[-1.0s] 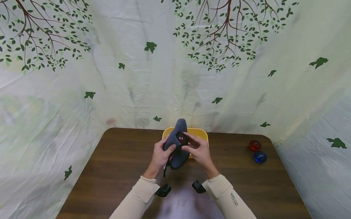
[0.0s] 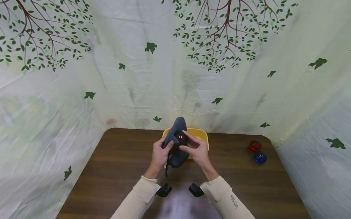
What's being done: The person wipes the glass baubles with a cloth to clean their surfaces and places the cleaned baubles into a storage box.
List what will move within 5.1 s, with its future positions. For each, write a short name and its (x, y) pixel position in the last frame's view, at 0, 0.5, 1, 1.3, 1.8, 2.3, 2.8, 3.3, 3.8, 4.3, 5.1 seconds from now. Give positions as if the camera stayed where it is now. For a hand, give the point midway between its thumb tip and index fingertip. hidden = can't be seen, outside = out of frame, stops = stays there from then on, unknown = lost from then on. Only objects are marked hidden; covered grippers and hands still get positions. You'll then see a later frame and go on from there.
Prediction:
gray cleaning cloth mitt: (174, 141) (175, 142) (175, 141) (175, 142) (176, 142) (171, 140) (164, 138) stops
red glass bauble: (180, 137) (183, 139) (182, 138) (182, 139) (184, 140) (185, 142) (189, 142) (186, 145) (177, 148) stops
left hand: (168, 136) (171, 138) (170, 137) (169, 137) (173, 139) (164, 136) (156, 134) stops
right hand: (177, 139) (179, 137) (178, 138) (178, 139) (180, 137) (183, 137) (186, 139) (183, 143) (183, 144) (185, 142) (209, 141)

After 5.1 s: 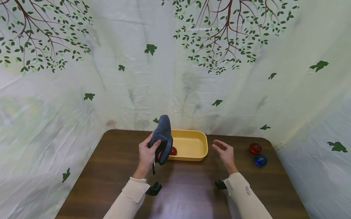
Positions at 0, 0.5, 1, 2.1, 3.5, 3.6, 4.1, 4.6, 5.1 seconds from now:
gray cleaning cloth mitt: (163, 138) (165, 137) (165, 137) (164, 137) (165, 138) (165, 138) (166, 139) (167, 139) (170, 138)
blue glass bauble: (261, 161) (261, 161) hidden (272, 168) (261, 168) (259, 167) (238, 160) (213, 150) (191, 140)
left hand: (155, 135) (156, 132) (156, 133) (156, 133) (157, 133) (157, 134) (158, 134) (159, 134) (162, 133)
right hand: (209, 143) (237, 143) (254, 149) (265, 165) (255, 163) (252, 163) (231, 157) (207, 148) (184, 139)

